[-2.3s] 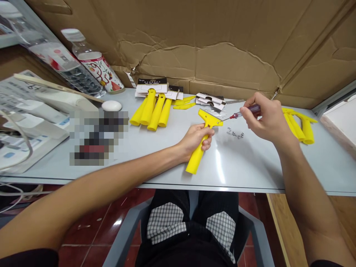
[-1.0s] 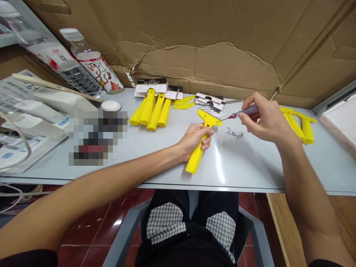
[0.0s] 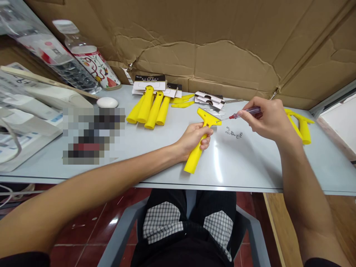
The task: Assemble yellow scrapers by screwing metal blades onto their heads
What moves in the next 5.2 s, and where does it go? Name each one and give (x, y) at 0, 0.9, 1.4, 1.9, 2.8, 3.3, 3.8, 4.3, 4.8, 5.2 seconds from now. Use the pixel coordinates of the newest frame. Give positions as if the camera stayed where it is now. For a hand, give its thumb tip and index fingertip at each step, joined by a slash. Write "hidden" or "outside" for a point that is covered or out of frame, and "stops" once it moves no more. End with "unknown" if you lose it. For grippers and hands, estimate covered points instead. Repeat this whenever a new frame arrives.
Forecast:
small red and clear screwdriver: (241, 114) (238, 115) (235, 117) (231, 118) (241, 113) (236, 117) (242, 108) (246, 104) (250, 102) (249, 103)
right hand: (239, 113)/(246, 116) (239, 112)/(246, 118) (236, 116)/(243, 120) (238, 119)/(240, 119) (247, 113)/(247, 114) (242, 119)/(237, 112) (240, 110)/(238, 109) (246, 103)/(247, 99) (248, 104)/(250, 91) (246, 105)/(250, 102)

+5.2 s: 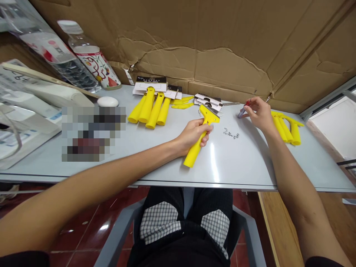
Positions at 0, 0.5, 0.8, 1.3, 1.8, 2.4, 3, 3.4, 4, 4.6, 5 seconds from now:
small red and clear screwdriver: (246, 106) (246, 107) (247, 107) (247, 114) (248, 115) (253, 116) stops
left hand: (214, 129)/(209, 128) (214, 129)/(209, 128) (214, 129)/(209, 128) (214, 130)/(210, 129) (215, 130)/(209, 130) (214, 129)/(209, 129) (207, 121)/(207, 125) (208, 121)/(209, 126) (223, 126)/(215, 125) (228, 131)/(216, 130) (228, 131)/(215, 130)
right hand: (243, 108)/(246, 105) (244, 107)/(247, 102) (245, 105)/(250, 104) (246, 116)/(243, 116) (243, 117)/(242, 115) (236, 125)/(231, 126) (229, 130)/(226, 132) (229, 129)/(228, 131) (227, 115)/(229, 117) (218, 121)/(221, 122) (218, 120)/(222, 119)

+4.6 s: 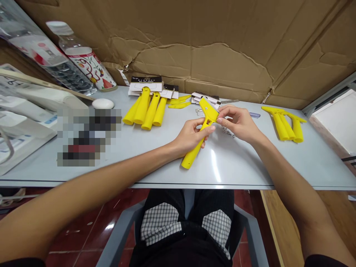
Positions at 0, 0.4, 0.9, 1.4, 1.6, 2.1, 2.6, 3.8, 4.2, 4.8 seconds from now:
yellow scraper with metal blade: (200, 134) (200, 134) (200, 134) (201, 133) (200, 130) (209, 121) (197, 127) (196, 128) (197, 129) (202, 134)
left hand: (225, 130)/(213, 130) (225, 130)/(213, 130) (224, 129)/(213, 131) (220, 127)/(214, 128) (212, 126)/(207, 110) (202, 133)/(215, 123) (204, 126)/(212, 115) (205, 118)/(204, 114) (207, 121)/(206, 116) (213, 129)/(212, 120)
right hand: (215, 120)/(218, 121) (215, 119)/(219, 118) (215, 119)/(219, 111) (218, 118)/(220, 110) (217, 119)/(220, 111) (215, 118)/(219, 113) (226, 108)/(228, 107) (232, 132)/(230, 133) (230, 130)/(229, 133) (217, 118)/(216, 118)

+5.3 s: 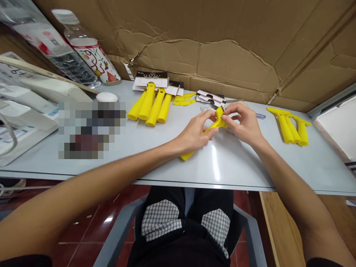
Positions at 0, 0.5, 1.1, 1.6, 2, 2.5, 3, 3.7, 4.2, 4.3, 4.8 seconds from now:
small red and clear screwdriver: (258, 116) (251, 114) (251, 106) (236, 113) (234, 113) (234, 114) (235, 115) (235, 116) (235, 113) stops
left hand: (219, 131)/(219, 123) (212, 121)/(211, 117) (214, 124)/(213, 120) (214, 126)/(213, 120) (214, 126)/(212, 121) (214, 126)/(212, 121) stops
right hand: (222, 116)/(223, 116) (250, 114)/(250, 111) (248, 109)/(243, 108) (234, 114)/(227, 114) (232, 114)/(227, 114) (233, 115)/(228, 115) (232, 114)/(230, 115) (234, 115)/(234, 118) (235, 113)/(236, 116) (234, 113)/(236, 117) (232, 114)/(238, 115)

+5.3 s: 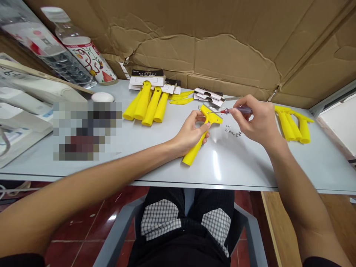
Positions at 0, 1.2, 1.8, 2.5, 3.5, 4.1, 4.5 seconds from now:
right hand: (231, 110)/(235, 112) (231, 113)/(234, 113) (230, 111)/(234, 114) (230, 115)/(232, 111) (229, 115)/(231, 112) (229, 114)/(232, 113) (227, 116)/(232, 113)

